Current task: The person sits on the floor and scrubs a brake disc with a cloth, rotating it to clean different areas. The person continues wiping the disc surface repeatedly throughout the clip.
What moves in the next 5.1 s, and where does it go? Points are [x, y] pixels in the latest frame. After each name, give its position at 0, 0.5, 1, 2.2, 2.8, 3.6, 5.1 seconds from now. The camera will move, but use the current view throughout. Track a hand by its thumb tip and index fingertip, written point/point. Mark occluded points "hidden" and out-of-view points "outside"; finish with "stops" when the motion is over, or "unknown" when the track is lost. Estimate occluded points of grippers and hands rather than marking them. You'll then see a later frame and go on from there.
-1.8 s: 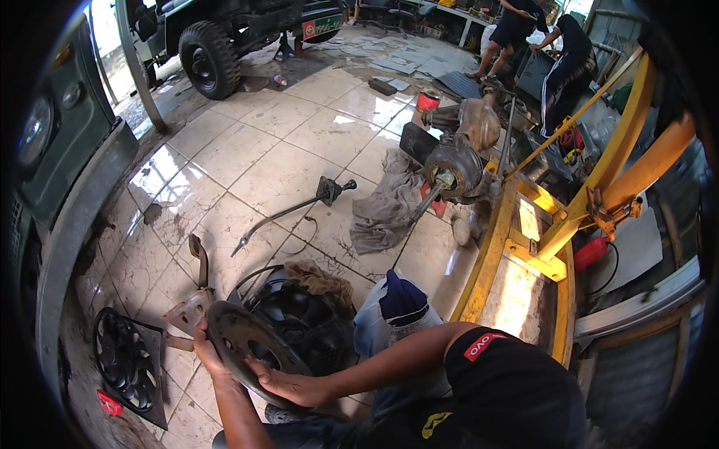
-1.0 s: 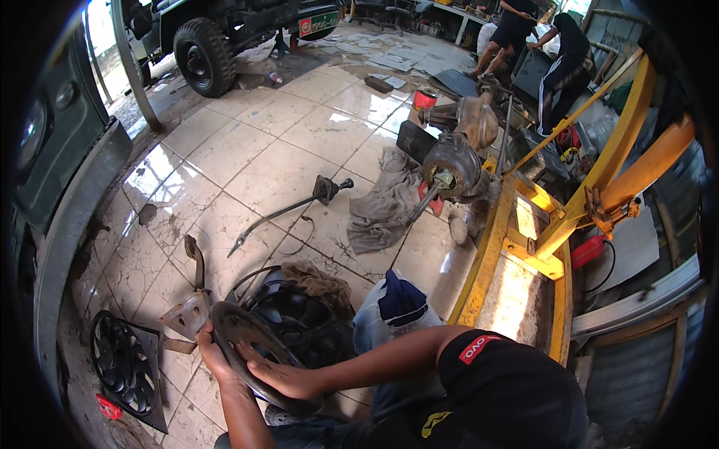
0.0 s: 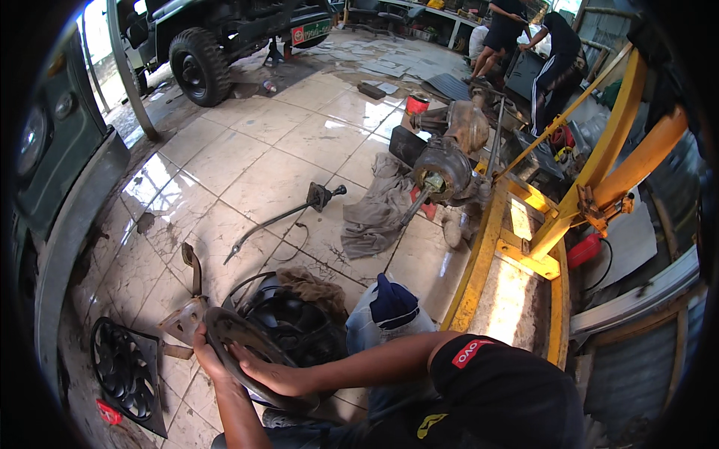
round metal brake disc: [258, 355] [258, 355] [254, 354] [254, 357] [248, 357] [246, 365] [251, 367]
left hand: [201, 323]/[217, 313] [202, 323]/[219, 312] [201, 323]/[218, 312] [202, 323]/[219, 313] [203, 318]/[220, 311] [199, 320]/[219, 313] [210, 327]/[229, 328]

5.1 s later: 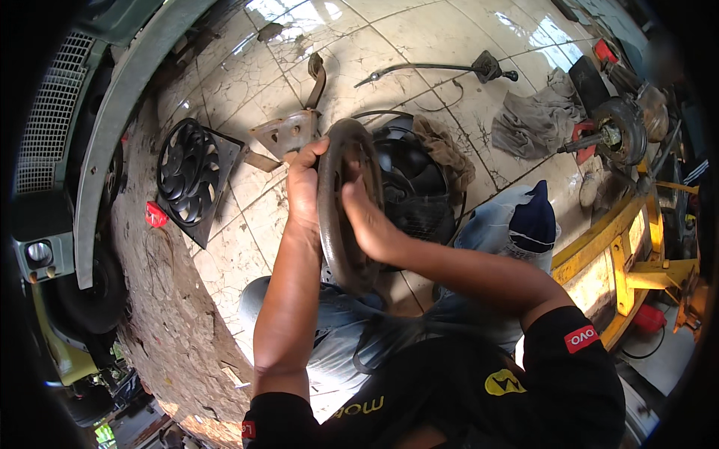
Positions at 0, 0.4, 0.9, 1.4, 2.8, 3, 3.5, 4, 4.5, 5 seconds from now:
round metal brake disc: [348, 204] [344, 200] [345, 193] [340, 192] [344, 180] [350, 159] [335, 162] [342, 166] stops
small brown scrubbing cloth: hidden [334, 174] [339, 215] [332, 212] [337, 171] [332, 166] [321, 156] [337, 168] hidden hidden
left hand: [321, 140]/[346, 149] [305, 137]/[336, 133] [316, 129]/[345, 128] [297, 137]/[330, 131] [301, 117]/[327, 117] [295, 119]/[328, 116] [296, 135]/[312, 127] [313, 145]/[320, 132] [309, 146]/[324, 134] [314, 149]/[326, 133]
right hand: [346, 195]/[346, 167] [334, 218]/[336, 183] [333, 265]/[334, 217] [332, 263]/[334, 216] [327, 242]/[335, 172] [332, 184]/[337, 138] [331, 174]/[329, 147] [338, 208]/[339, 172] [339, 179]/[341, 155] [344, 166]/[342, 154]

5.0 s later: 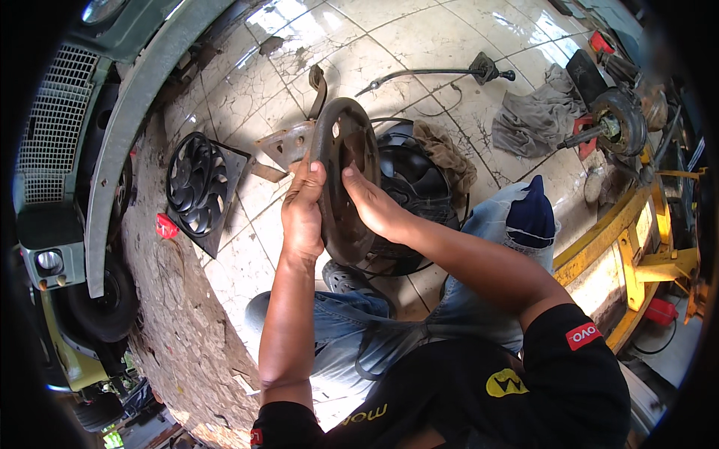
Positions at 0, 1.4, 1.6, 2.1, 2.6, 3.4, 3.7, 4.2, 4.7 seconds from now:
round metal brake disc: [345, 180] [339, 178] [346, 181] [351, 179] [360, 161] [352, 178] stops
left hand: [313, 163]/[325, 147] [295, 158]/[315, 149] [301, 157]/[321, 148] [322, 157]/[338, 144] [350, 160]/[357, 141] [313, 150]/[340, 141] [313, 146]/[344, 144] [287, 143]/[331, 138] [290, 146]/[335, 141]
right hand: [344, 178]/[343, 167] [355, 223]/[335, 176] [357, 228]/[331, 186] [358, 188]/[346, 162] [366, 164]/[358, 145] [351, 179]/[347, 159] [348, 180]/[341, 160] [342, 175]/[334, 159] [347, 170]/[339, 158]

